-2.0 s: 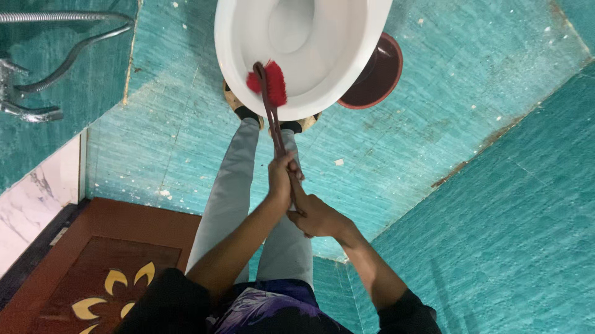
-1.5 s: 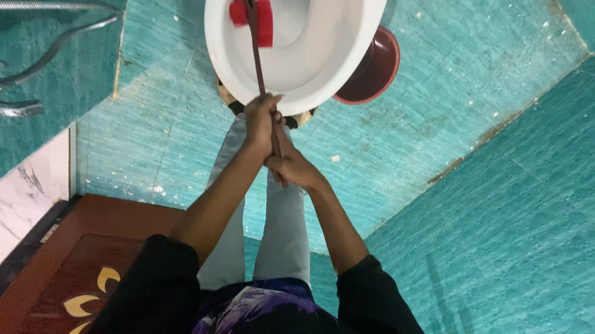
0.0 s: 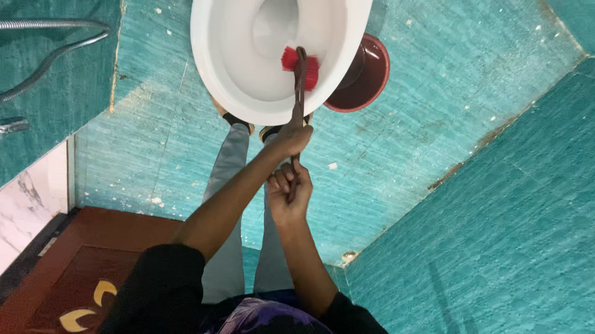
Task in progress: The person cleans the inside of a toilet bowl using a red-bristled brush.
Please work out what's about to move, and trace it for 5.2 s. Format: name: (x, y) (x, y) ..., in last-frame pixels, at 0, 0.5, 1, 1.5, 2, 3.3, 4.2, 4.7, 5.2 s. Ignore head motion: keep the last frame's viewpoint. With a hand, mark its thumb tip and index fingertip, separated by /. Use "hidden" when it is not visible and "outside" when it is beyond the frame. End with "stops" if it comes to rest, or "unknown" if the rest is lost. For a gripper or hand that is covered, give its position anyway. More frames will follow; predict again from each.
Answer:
red-bristled toilet brush with brown handle: (298, 108) (276, 118) (259, 120) (264, 112) (264, 105) (260, 103) (272, 112) (261, 111) (247, 99)
left hand: (309, 126)/(294, 96) (287, 136)/(281, 119) (271, 139)/(255, 123) (268, 126)/(267, 119) (273, 113)/(276, 113) (258, 106)/(269, 120) (260, 125)/(271, 118) (258, 116)/(265, 122) (240, 109)/(251, 119)
right hand: (299, 162)/(293, 155) (273, 168)/(265, 160) (271, 178)/(258, 176) (262, 179)/(277, 161) (265, 177)/(261, 158) (262, 157)/(268, 151) (225, 168)/(240, 164) (234, 163)/(242, 156) (237, 165)/(239, 160)

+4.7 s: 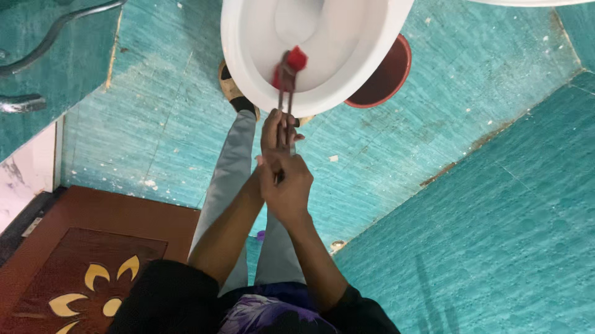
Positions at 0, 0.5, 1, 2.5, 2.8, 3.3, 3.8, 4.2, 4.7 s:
red-bristled toilet brush with brown handle: (284, 106) (270, 92) (272, 78) (279, 58) (279, 54) (344, 62) (344, 59) (332, 93) (292, 40)
left hand: (277, 109)/(283, 117) (258, 100)/(268, 112) (269, 89)/(282, 95) (275, 82)/(285, 96) (279, 81)/(288, 83) (353, 88)/(346, 100) (347, 78)/(337, 94) (334, 107)/(320, 124) (295, 49)/(294, 63)
right hand: (258, 159)/(266, 152) (259, 161)/(262, 156) (289, 154)/(290, 147) (282, 150)/(289, 133) (282, 147)/(288, 131) (328, 143)/(334, 128) (320, 140)/(333, 121) (302, 162)/(316, 145) (281, 123)/(289, 102)

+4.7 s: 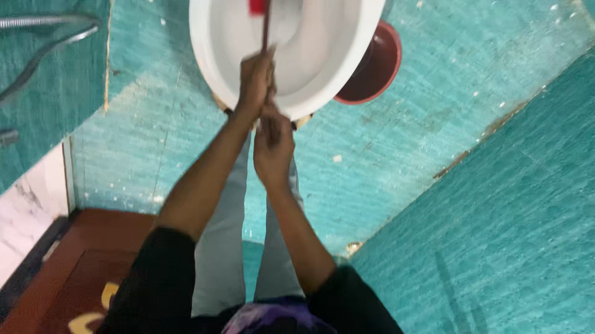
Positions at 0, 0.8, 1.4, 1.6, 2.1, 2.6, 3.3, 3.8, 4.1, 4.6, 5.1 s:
red-bristled toilet brush with brown handle: (265, 43) (251, 68) (319, 49) (319, 88) (262, 112) (290, 109) (278, 103) (297, 95) (304, 89) (315, 89) (318, 88)
left hand: (272, 51)/(273, 65) (256, 84)/(255, 107) (340, 63)/(328, 82) (338, 114)/(322, 127) (282, 140)/(273, 140) (292, 101)/(291, 115) (246, 105)/(272, 93) (252, 141)/(269, 134) (271, 145)/(268, 128) (258, 176)/(257, 170) (251, 178)/(252, 174)
right hand: (262, 128)/(267, 106) (264, 160)/(259, 148) (315, 128)/(319, 121) (311, 162)/(314, 153) (273, 179)/(259, 171) (274, 166)/(296, 143) (253, 157)/(276, 167) (282, 148)/(299, 159) (282, 146)/(306, 145) (293, 153)/(317, 154) (304, 151)/(327, 151)

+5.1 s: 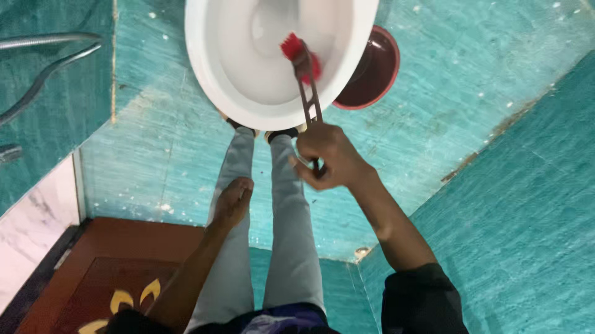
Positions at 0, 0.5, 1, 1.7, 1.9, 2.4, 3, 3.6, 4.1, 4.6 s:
red-bristled toilet brush with brown handle: (309, 96) (290, 99) (270, 103) (265, 95) (249, 82) (258, 51) (289, 87) (302, 104) (265, 67) (257, 111)
left hand: (250, 186)/(251, 182) (240, 187)/(240, 181) (239, 183)/(239, 181) (244, 182)/(241, 183) (242, 184)/(240, 182) (243, 186)/(240, 186) (240, 183)/(239, 183) stops
right hand: (298, 160)/(322, 160) (299, 135)/(301, 145) (324, 155)/(316, 162) (288, 133)/(280, 137) (293, 144)/(285, 153) (296, 87)/(290, 108) (257, 154)/(271, 163) (292, 156)/(310, 170) (342, 126)/(334, 148) (254, 150)/(258, 166)

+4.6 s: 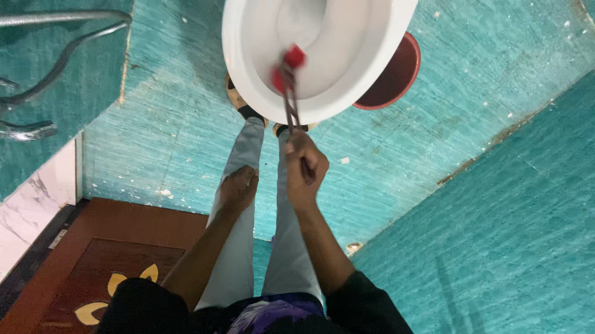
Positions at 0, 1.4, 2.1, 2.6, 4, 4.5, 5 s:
red-bristled toilet brush with brown handle: (291, 106) (327, 109) (295, 82) (296, 88) (290, 73) (299, 98) (285, 63)
right hand: (283, 143)/(286, 159) (321, 149)/(332, 161) (360, 143)/(347, 161) (330, 139)/(308, 151) (296, 131)/(280, 138) (298, 158)/(302, 165) (297, 132)/(287, 138)

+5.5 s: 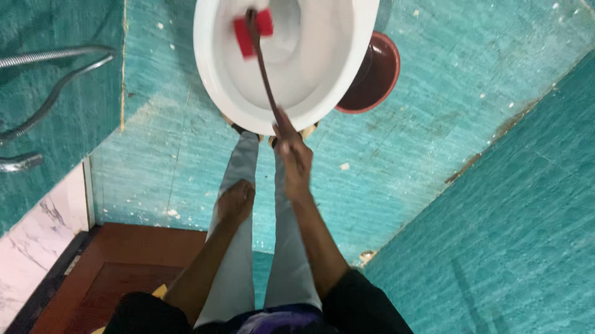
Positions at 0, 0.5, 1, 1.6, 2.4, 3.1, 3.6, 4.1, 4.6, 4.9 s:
red-bristled toilet brush with brown handle: (266, 82) (270, 122) (315, 48) (293, 110) (236, 106) (263, 107) (287, 117) (318, 89) (274, 111) (296, 45)
right hand: (288, 144)/(278, 140) (264, 179)/(270, 180) (370, 104)/(345, 106) (292, 172)/(292, 168) (238, 181)/(240, 183) (263, 174)/(265, 172) (276, 197)/(276, 185) (322, 172)/(325, 168) (289, 156)/(285, 163) (337, 101)/(311, 96)

